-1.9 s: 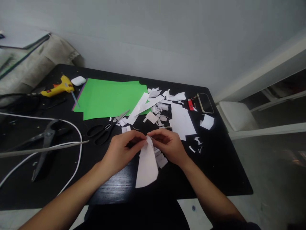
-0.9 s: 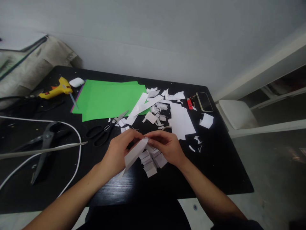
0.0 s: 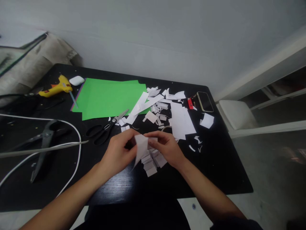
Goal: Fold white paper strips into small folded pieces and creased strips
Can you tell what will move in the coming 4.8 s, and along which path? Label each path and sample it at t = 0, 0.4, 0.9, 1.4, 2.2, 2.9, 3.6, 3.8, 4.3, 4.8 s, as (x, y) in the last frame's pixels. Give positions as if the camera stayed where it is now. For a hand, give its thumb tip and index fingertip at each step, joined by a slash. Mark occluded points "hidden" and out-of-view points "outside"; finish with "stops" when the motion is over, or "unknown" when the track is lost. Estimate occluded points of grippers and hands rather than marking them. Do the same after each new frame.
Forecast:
white paper strip with narrow tab: (141, 146) (144, 138) (155, 129) (146, 127) (143, 125) (143, 126) (142, 126) (142, 126) (145, 123) (149, 127)
right hand: (146, 141)/(145, 136) (147, 141)/(147, 136) (148, 146)/(148, 144) (151, 138)/(147, 139) (152, 146)/(149, 144) (152, 151)/(151, 148) (152, 148)/(150, 147) (153, 148)/(150, 147) (153, 148)/(150, 145) (154, 151)/(148, 146)

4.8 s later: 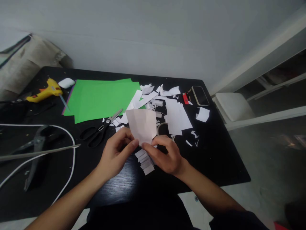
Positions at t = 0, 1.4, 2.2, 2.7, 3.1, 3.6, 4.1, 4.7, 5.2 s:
white paper strip with narrow tab: (142, 126) (137, 129) (140, 137) (143, 140) (146, 151) (140, 159) (144, 165) (134, 166) (132, 163)
left hand: (138, 140)/(136, 143) (140, 140)/(135, 152) (136, 139)/(133, 147) (136, 140)/(136, 142) (136, 141)/(137, 143) (138, 143)/(137, 143) (138, 145)/(141, 146) (141, 145)/(142, 142) (140, 147)/(138, 140)
right hand: (148, 149)/(142, 145) (146, 145)/(141, 143) (140, 144)/(146, 126) (140, 147)/(144, 125) (142, 141)/(151, 126) (145, 148)/(147, 137) (145, 143)/(147, 133) (143, 144)/(146, 140) (142, 146)/(145, 140)

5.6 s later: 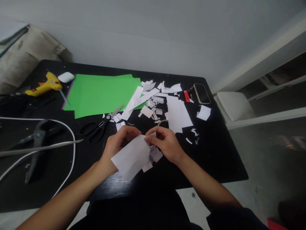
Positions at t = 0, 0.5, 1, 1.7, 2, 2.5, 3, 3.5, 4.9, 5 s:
white paper strip with narrow tab: (133, 157) (151, 144) (146, 132) (134, 125) (132, 125) (131, 128) (130, 127) (143, 116) (145, 123) (144, 123)
left hand: (140, 144)/(139, 135) (142, 140)/(143, 128) (141, 135)/(139, 136) (139, 132)/(135, 130) (121, 126)/(109, 119) (144, 136)/(140, 140) (141, 137)/(137, 146) (145, 137)/(141, 135) stops
right hand: (143, 140)/(146, 136) (147, 134)/(144, 135) (150, 133)/(146, 129) (142, 144)/(144, 134) (145, 136)/(145, 132) (148, 138)/(140, 133) (149, 136)/(142, 133) (146, 133)/(153, 133) (144, 136)/(145, 136) (144, 136)/(145, 137)

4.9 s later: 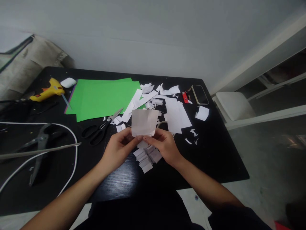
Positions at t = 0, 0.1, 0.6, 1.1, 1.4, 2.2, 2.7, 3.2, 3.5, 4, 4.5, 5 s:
white paper strip with narrow tab: (144, 125) (144, 125) (144, 124) (142, 123) (145, 123) (149, 124) (147, 124) (143, 122) (149, 125) (152, 149) (155, 139) (149, 145)
left hand: (143, 137)/(142, 137) (143, 137)/(142, 137) (142, 137)/(142, 137) (142, 136)/(141, 136) (141, 135)/(140, 138) (143, 135)/(141, 138) (140, 132)/(138, 137) (138, 131)/(135, 136) (139, 134)/(138, 140) (138, 130)/(143, 130) (143, 139)/(142, 134) (142, 138)/(142, 137)
right hand: (143, 137)/(145, 137) (143, 137)/(145, 138) (144, 136)/(146, 139) (146, 134)/(145, 139) (145, 134)/(146, 139) (143, 135)/(144, 133) (143, 133)/(145, 135) (147, 131)/(146, 138) (142, 138)/(144, 136) (146, 139)/(146, 137) (155, 125)/(148, 125) (145, 138)/(146, 135)

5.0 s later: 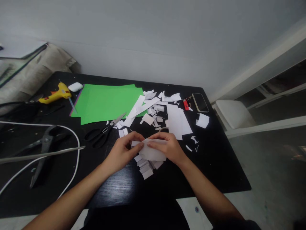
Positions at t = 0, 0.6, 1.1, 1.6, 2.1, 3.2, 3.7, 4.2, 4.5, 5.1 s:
white paper strip with narrow tab: (151, 150) (147, 146) (145, 143) (146, 150) (146, 153) (142, 151) (143, 144) (142, 141) (142, 137) (146, 140)
left hand: (144, 143)/(144, 142) (138, 138)/(141, 141) (140, 138)/(137, 133) (143, 143)/(142, 138) (142, 143)/(143, 136) (143, 144)/(143, 142) (140, 141)/(142, 143) (140, 137)/(138, 134) (129, 130)/(134, 125) (144, 141)/(142, 139)
right hand: (147, 143)/(147, 141) (154, 137)/(150, 141) (147, 145)/(150, 137) (145, 146)/(145, 146) (142, 148)/(144, 151) (145, 144)/(147, 140) (150, 139)/(148, 137) (148, 140)/(151, 135) (147, 141)/(147, 135) (145, 142)/(147, 140)

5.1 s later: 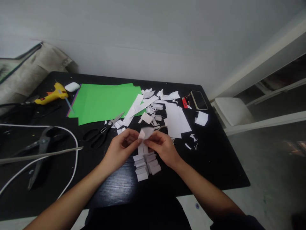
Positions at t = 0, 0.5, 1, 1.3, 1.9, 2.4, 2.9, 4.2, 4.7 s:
white paper strip with narrow tab: (144, 139) (142, 153) (139, 152) (140, 153) (143, 149) (143, 139) (143, 137) (143, 134) (142, 135)
right hand: (143, 142)/(146, 139) (149, 138)/(146, 138) (144, 142)/(144, 139) (143, 141)/(144, 140) (148, 142)/(144, 137) (145, 142)/(144, 138) (146, 139)/(148, 133) (146, 138)/(146, 138) (147, 140)/(147, 132)

